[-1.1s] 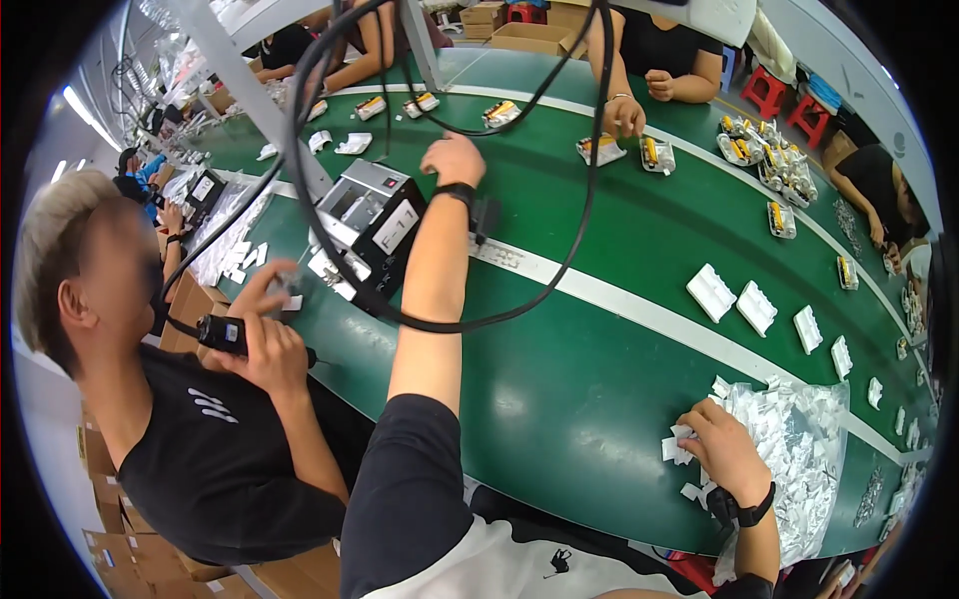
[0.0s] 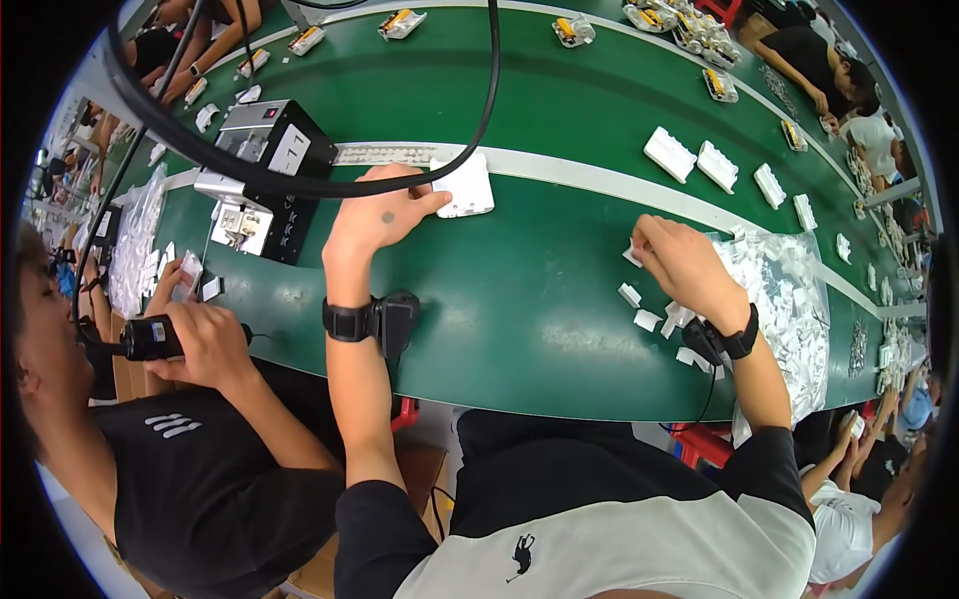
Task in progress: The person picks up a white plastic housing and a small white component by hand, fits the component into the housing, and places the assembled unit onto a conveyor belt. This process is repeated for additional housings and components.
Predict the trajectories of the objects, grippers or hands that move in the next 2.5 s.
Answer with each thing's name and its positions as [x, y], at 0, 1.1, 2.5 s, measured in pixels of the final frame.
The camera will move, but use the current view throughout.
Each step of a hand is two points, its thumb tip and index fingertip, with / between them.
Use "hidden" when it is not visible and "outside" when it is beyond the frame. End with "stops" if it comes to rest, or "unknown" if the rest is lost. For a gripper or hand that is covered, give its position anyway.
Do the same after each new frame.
white plastic housing: [463, 184] [534, 213] [629, 106]
small white component: [634, 255] [580, 240] hidden
left hand: [434, 198]/[422, 195] [514, 211]/[511, 205] [433, 163]/[431, 150]
right hand: [641, 258]/[644, 247] [590, 237]/[595, 229] [675, 210]/[673, 176]

